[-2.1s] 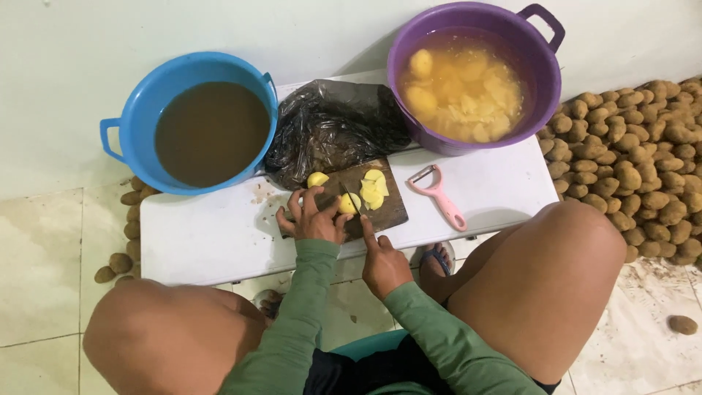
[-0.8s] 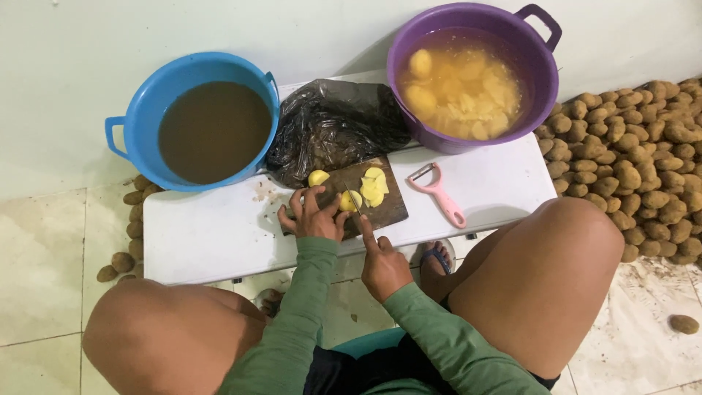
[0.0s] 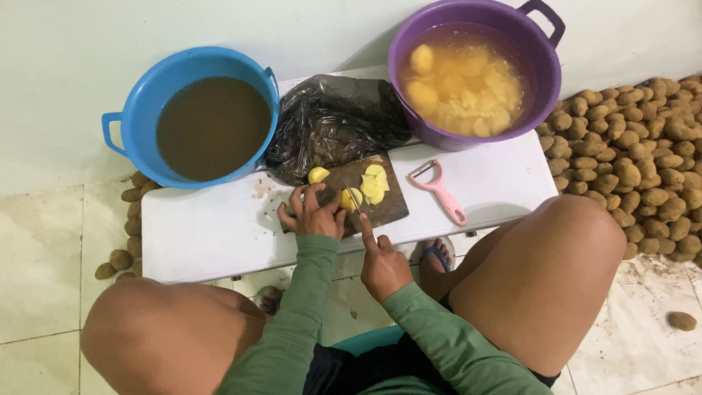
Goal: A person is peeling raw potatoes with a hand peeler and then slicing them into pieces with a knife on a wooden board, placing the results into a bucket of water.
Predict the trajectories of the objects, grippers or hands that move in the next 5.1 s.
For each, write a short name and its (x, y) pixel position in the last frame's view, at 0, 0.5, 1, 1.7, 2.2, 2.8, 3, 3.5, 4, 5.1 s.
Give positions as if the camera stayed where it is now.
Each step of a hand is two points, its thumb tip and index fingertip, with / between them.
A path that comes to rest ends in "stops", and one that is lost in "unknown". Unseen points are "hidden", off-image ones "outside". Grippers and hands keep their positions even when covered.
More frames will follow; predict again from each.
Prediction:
right hand: (372, 255)/(364, 215) (370, 253)/(361, 212) (367, 245)/(358, 208) (377, 252)/(368, 214) (372, 250)/(364, 215) (369, 244)/(360, 210) (367, 239)/(360, 207) (379, 246)/(372, 212) (373, 247)/(364, 213) (371, 249)/(362, 213)

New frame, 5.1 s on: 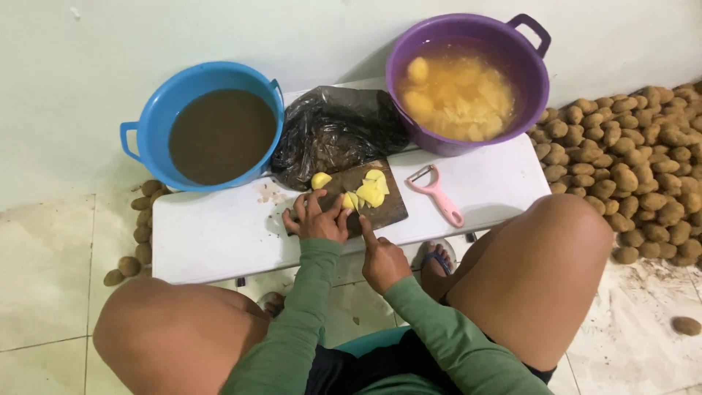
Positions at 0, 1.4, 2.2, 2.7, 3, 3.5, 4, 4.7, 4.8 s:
left hand: (345, 210)/(342, 200) (344, 209)/(341, 201) (345, 207)/(341, 201) (354, 208)/(357, 197) (352, 204)/(355, 183) (343, 208)/(339, 197) (344, 203)/(341, 205) (349, 207)/(338, 212) (351, 207)/(337, 212)

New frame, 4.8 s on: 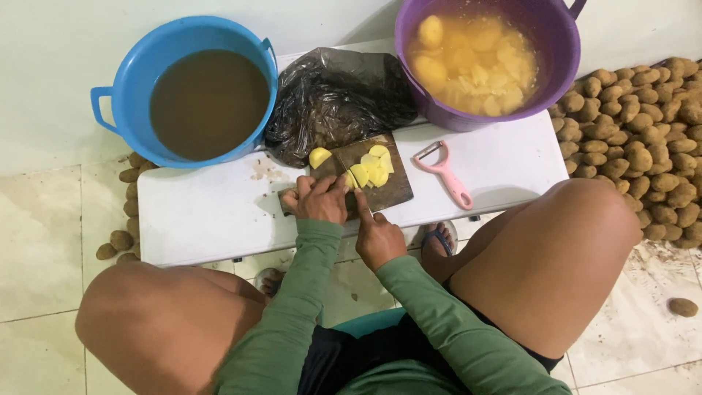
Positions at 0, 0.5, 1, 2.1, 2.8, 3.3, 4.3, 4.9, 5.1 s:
small kitchen knife: (354, 182) (367, 194) (357, 188) (366, 192) (357, 189) (351, 183) (355, 188) (356, 187) (364, 191)
left hand: (353, 188)/(339, 193) (359, 189)/(338, 190) (355, 185)/(336, 191) (357, 188)/(326, 186) (353, 184)/(332, 194) (353, 184)/(334, 193) (350, 181)/(333, 184) (353, 186)/(339, 193) (352, 186)/(337, 193)
right hand: (365, 226)/(359, 191) (383, 242)/(374, 206) (373, 235)/(366, 200) (381, 240)/(374, 205) (369, 239)/(363, 202) (362, 231)/(359, 194) (371, 237)/(364, 201) (370, 229)/(362, 195) (379, 234)/(372, 200)

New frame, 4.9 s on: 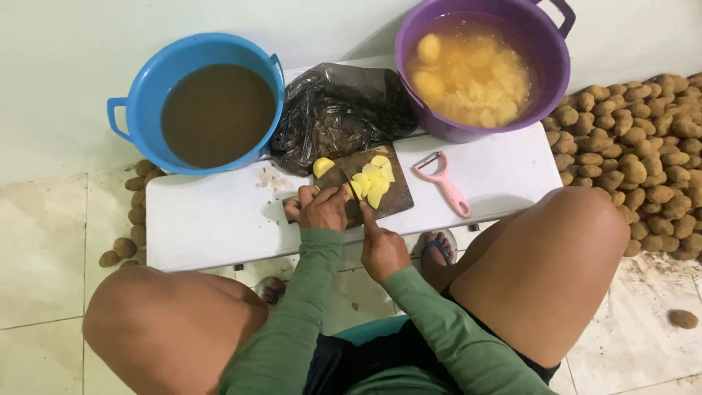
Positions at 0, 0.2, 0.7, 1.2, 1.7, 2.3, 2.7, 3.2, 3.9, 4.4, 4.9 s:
right hand: (369, 234)/(362, 201) (378, 239)/(371, 206) (369, 242)/(363, 208) (364, 233)/(358, 202) (385, 237)/(380, 203) (383, 236)/(377, 204) (374, 239)/(368, 206) (372, 238)/(367, 207) (375, 233)/(371, 205) (370, 240)/(365, 208) (379, 234)/(375, 205)

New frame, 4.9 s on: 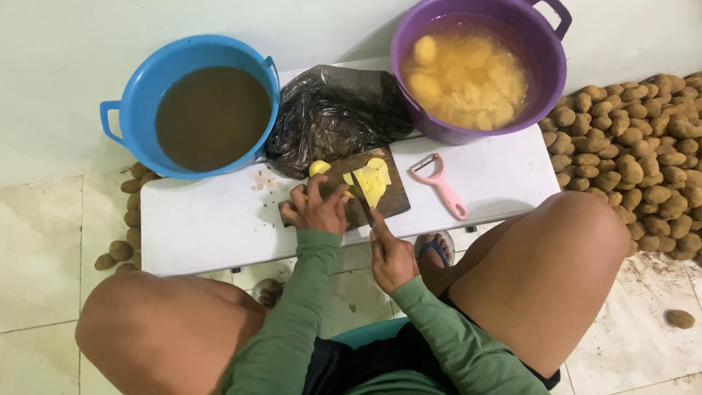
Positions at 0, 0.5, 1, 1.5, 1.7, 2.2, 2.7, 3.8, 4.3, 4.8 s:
small kitchen knife: (363, 199) (365, 200) (363, 203) (362, 204) (364, 204) (364, 202) (355, 206) (351, 203) stops
left hand: (343, 195)/(344, 192) (336, 198)/(331, 205) (336, 194)/(335, 197) (343, 201)/(343, 203) (347, 201)/(343, 203) (344, 207)/(346, 198) (340, 204)/(340, 204) (342, 201)/(341, 205) (339, 205)/(340, 205) (345, 201)/(320, 183)
right hand: (377, 238)/(374, 209) (378, 237)/(374, 208) (377, 240)/(373, 211) (379, 246)/(371, 214) (381, 245)/(373, 213) (381, 242)/(375, 213) (372, 248)/(363, 215) (367, 239)/(358, 210) (368, 249)/(359, 217) (363, 249)/(353, 216)

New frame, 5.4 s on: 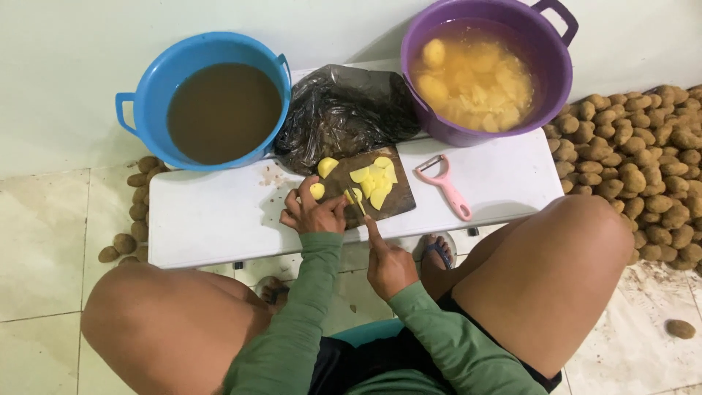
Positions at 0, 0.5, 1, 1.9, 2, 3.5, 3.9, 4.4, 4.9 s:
small kitchen knife: (360, 206) (354, 198) (357, 206) (356, 207) (355, 207) (353, 222) (358, 210) (371, 195) (375, 193)
peeled potato chunk: (317, 191) (317, 191) (317, 191) (317, 191) (317, 191) (311, 189) (322, 193) (326, 200) (340, 201)
left hand: (344, 201)/(343, 202) (342, 200)/(341, 200) (345, 197)/(333, 188) (341, 199)/(342, 201) (340, 199)/(342, 201) (311, 192)/(302, 180) (323, 198)/(314, 186) (328, 212)/(322, 194) (345, 209)/(337, 194)
right hand: (374, 249)/(366, 215) (367, 237)/(359, 206) (370, 249)/(361, 216) (370, 250)/(362, 217) (369, 249)/(360, 215) (378, 259)/(368, 232) (379, 246)/(371, 219) (382, 231)/(380, 205) (388, 225)/(383, 200)

